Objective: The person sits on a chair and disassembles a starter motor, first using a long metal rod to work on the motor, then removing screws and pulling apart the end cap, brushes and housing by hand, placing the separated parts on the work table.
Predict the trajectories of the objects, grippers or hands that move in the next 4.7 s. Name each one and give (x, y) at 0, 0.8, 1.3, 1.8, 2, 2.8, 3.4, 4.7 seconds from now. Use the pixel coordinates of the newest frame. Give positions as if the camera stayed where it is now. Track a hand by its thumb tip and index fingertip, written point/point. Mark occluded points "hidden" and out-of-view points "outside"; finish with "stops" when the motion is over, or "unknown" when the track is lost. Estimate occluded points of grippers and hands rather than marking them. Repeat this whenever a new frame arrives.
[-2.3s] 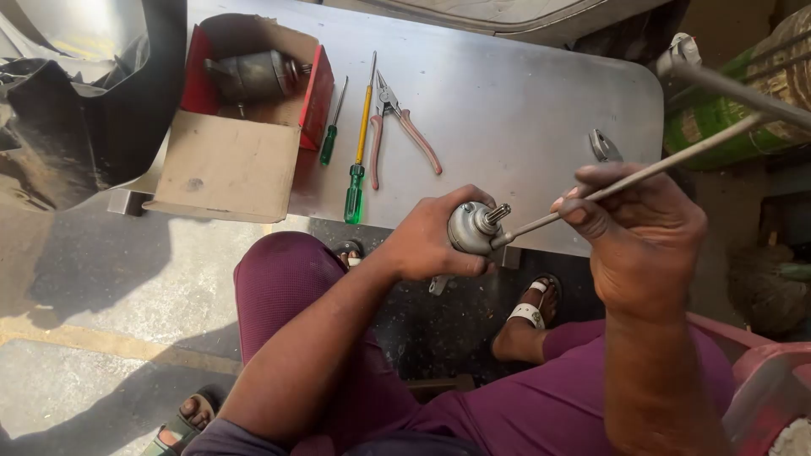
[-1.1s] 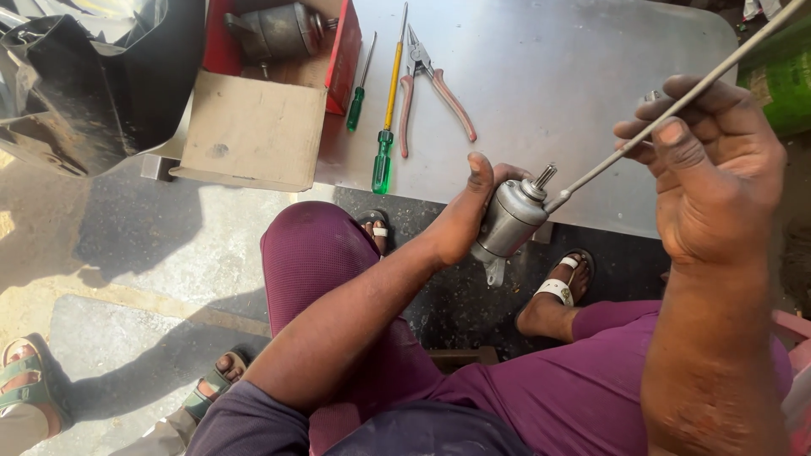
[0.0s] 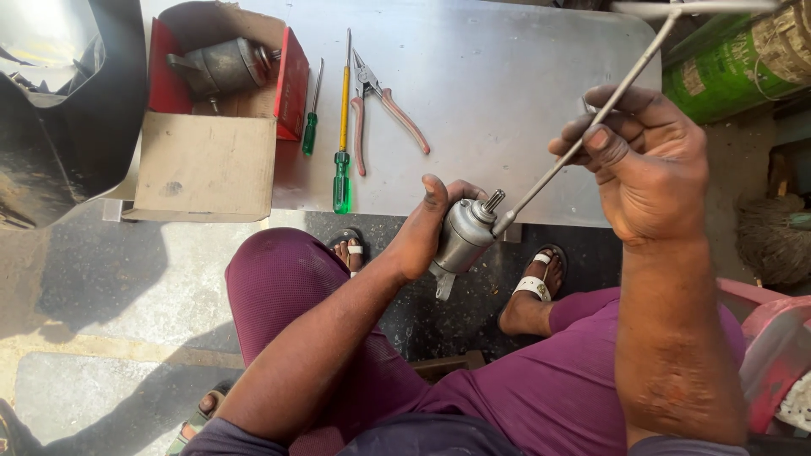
silver starter motor body: (465, 239) (460, 237) (453, 230) (469, 232) (474, 229) (462, 220) (482, 217) (475, 235)
long T-handle socket wrench: (596, 120) (607, 130) (522, 214) (586, 148) (579, 144) (570, 122) (724, 159) (612, 210)
long motor bolt: hidden hidden hidden (504, 196) (506, 191) (536, 100) (526, 100) (526, 100)
round silver front end cap: (476, 217) (473, 214) (465, 198) (483, 201) (487, 199) (473, 193) (494, 215) (491, 234)
left hand: (431, 185)/(485, 201) (428, 180)/(483, 203) (426, 172)/(475, 194) (479, 182)/(490, 200) (481, 172)/(492, 193) (472, 173)/(475, 189) (509, 254)/(491, 199) (484, 252)/(479, 195)
right hand: (590, 127)/(592, 99) (613, 122)/(614, 98) (483, 220)/(489, 195) (537, 170)/(541, 166) (539, 160)/(542, 161) (551, 77)/(557, 88) outside outside/(756, 215)

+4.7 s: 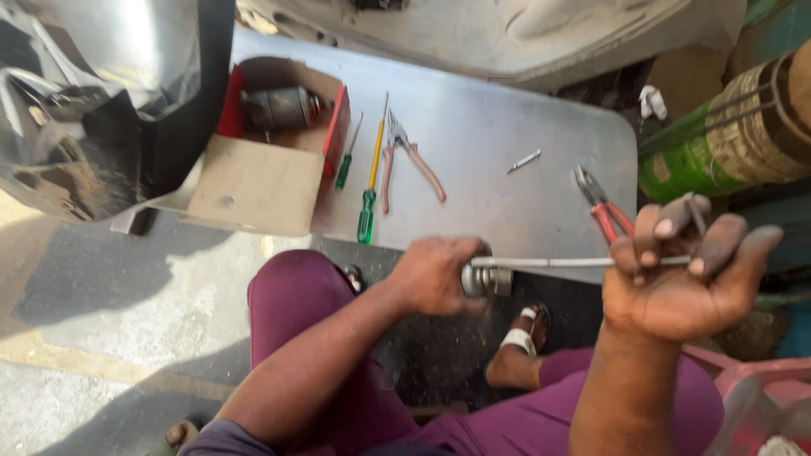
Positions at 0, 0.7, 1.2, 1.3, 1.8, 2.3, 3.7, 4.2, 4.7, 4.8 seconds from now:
silver starter motor body: (474, 279) (486, 301) (482, 273) (482, 270) (473, 269) (478, 276) stops
long T-handle socket wrench: (589, 262) (590, 278) (586, 232) (582, 227) (559, 228) (569, 229) (570, 229) (582, 219) stops
round silver front end cap: (488, 279) (496, 303) (492, 271) (492, 269) (482, 266) (487, 275) stops
left hand: (481, 294)/(479, 244) (488, 341)/(501, 296) (497, 308)/(489, 263) (497, 306)/(489, 257) (486, 301)/(473, 259) (492, 311)/(485, 263) (495, 314)/(483, 271) (497, 311)/(487, 263) stops
right hand: (780, 236)/(698, 270) (637, 203)/(628, 198) (639, 191)/(687, 149) (640, 191)/(684, 151) (577, 212)/(585, 186) (573, 226)/(577, 207) (577, 227)/(587, 210) (583, 217)/(592, 192) (583, 221)/(583, 197) (581, 221)/(582, 204)

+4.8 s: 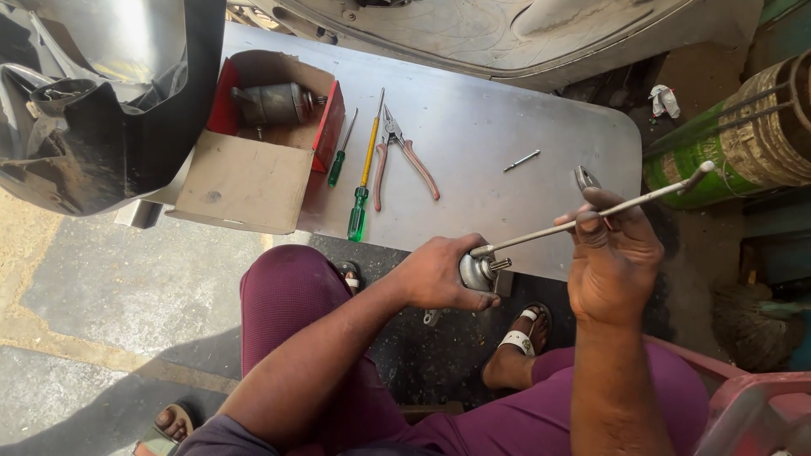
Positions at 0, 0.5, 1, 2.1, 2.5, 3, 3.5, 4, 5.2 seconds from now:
silver starter motor body: (474, 271) (473, 275) (474, 277) (457, 278) (459, 279) (460, 297) (453, 284) (456, 274) (446, 259)
long T-handle socket wrench: (585, 218) (581, 225) (577, 222) (545, 208) stops
long motor bolt: hidden hidden hidden (477, 265) (485, 268) (483, 289) (528, 264) (523, 175) (518, 175)
round silver front end cap: (484, 269) (483, 272) (483, 274) (466, 276) (472, 276) (469, 297) (467, 281) (468, 271) (535, 213)
left hand: (492, 309)/(484, 255) (490, 311)/(483, 261) (489, 313)/(481, 262) (466, 308)/(465, 254) (465, 308)/(464, 255) (460, 319)/(465, 276) (450, 315)/(464, 260) (460, 304)/(462, 248) (464, 293)/(463, 196)
right hand: (590, 218)/(592, 200) (590, 221)/(597, 209) (589, 212)/(601, 207) (475, 277)/(475, 257) (490, 261)/(493, 253) (480, 298)/(482, 279) (557, 281)/(562, 270) (539, 179)/(548, 156) (528, 230)/(539, 197)

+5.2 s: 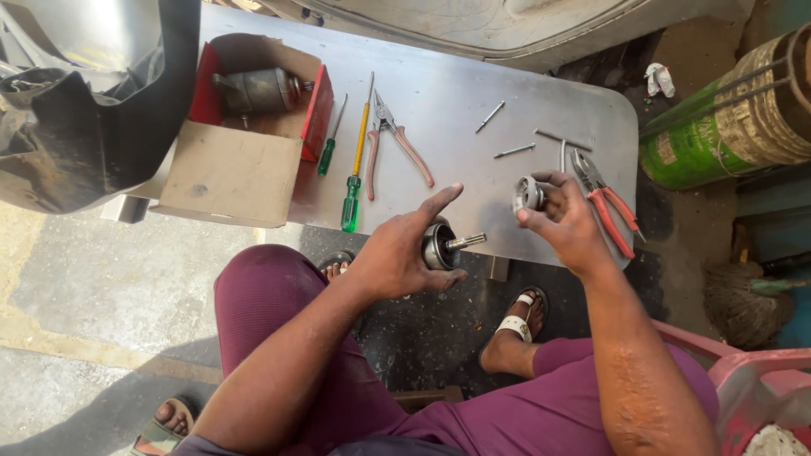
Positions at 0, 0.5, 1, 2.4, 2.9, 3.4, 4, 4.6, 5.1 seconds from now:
long motor bolt: (490, 117) (490, 117) (503, 148) (501, 155) stops
round silver front end cap: (530, 196) (532, 189) (532, 189) (568, 177) (566, 173) (564, 178) (555, 176) (551, 171) (528, 184)
left hand: (458, 281)/(455, 181) (462, 280)/(453, 180) (463, 281)/(462, 182) (458, 286)/(463, 195) (457, 287)/(463, 196) (458, 290)/(462, 198) (456, 289)/(462, 199) (451, 291)/(462, 204) (463, 292)/(467, 195)
right hand: (522, 214)/(533, 180) (497, 116)/(487, 103) (523, 160)/(528, 144) (567, 176)/(564, 157) (567, 179)/(562, 154) (573, 180)/(559, 153) (567, 184)/(560, 152) (576, 173)/(553, 154) (520, 204)/(530, 164)

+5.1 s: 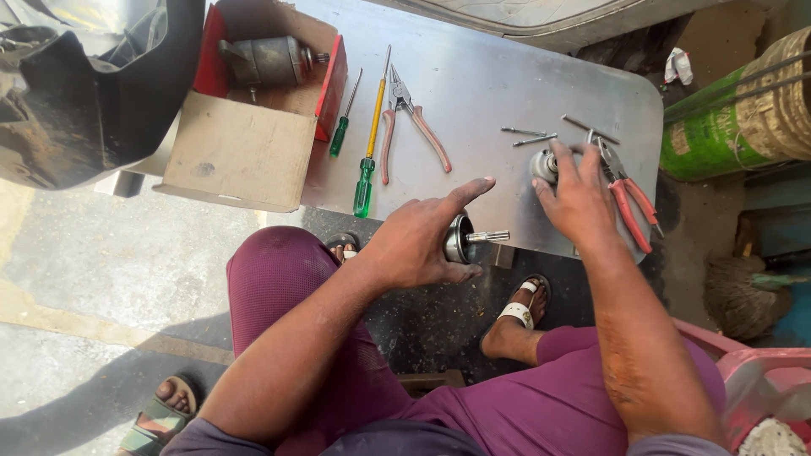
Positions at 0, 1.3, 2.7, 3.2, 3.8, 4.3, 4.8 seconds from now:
silver starter motor body: (457, 239) (506, 198) (633, 197) (680, 183) (694, 184) (603, 182) (553, 180)
rear end cap with mounting lug: hidden (462, 251) (441, 246) (440, 194) (459, 180) stops
round brush holder plate: hidden hidden (594, 207) (638, 186) (651, 185) (568, 186) (519, 186)
yellow and green screwdriver: (373, 139) (373, 139) (373, 139) (373, 139) (357, 130) (324, 145) (324, 145)
pink-handled pliers: (405, 118) (405, 118) (405, 118) (405, 118) (380, 99) (364, 108) (364, 108)
left hand: (476, 276)/(487, 174) (452, 180)/(501, 186) (417, 172)/(475, 165) (429, 132)/(454, 136) (436, 122)/(433, 119) (553, 239)/(556, 152) (538, 227)/(532, 144)
right hand: (536, 187)/(551, 145) (512, 218)/(560, 136) (667, 222)/(688, 152) (710, 207)/(752, 147) (728, 209)/(775, 149) (643, 198)/(662, 134) (582, 189)/(603, 140)

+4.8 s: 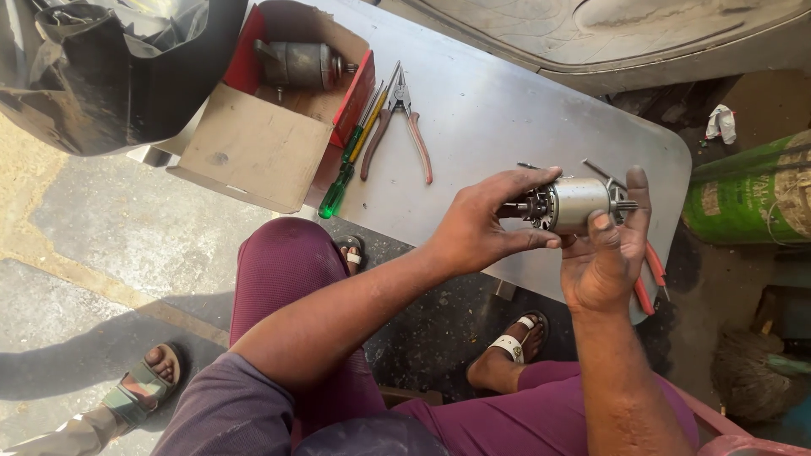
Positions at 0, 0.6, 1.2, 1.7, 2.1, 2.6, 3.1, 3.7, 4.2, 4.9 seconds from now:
silver starter motor body: (577, 205) (573, 206) (570, 210) (586, 198) (606, 195) (637, 197) (651, 205) (625, 211) (579, 206) (567, 204)
round brush holder plate: (541, 206) (533, 206) (522, 206) (510, 201) (497, 190) (484, 185) (480, 185) (482, 175) stops
left hand: (554, 249)/(559, 166) (555, 243)/(550, 171) (551, 238)/(534, 181) (523, 195)/(527, 177) (499, 187)/(508, 158) (483, 181)/(494, 170) (474, 179)/(478, 166) (519, 180)/(529, 152) (541, 228)/(552, 168) (537, 233)/(547, 172)
right hand: (604, 219)/(635, 172) (598, 217)/(625, 179) (598, 216)/(614, 183) (613, 210)/(644, 183) (639, 208)/(666, 180) (672, 215)/(700, 184) (692, 222)/(716, 192) (663, 225)/(690, 194) (612, 217)/(641, 178) (600, 211)/(616, 177)

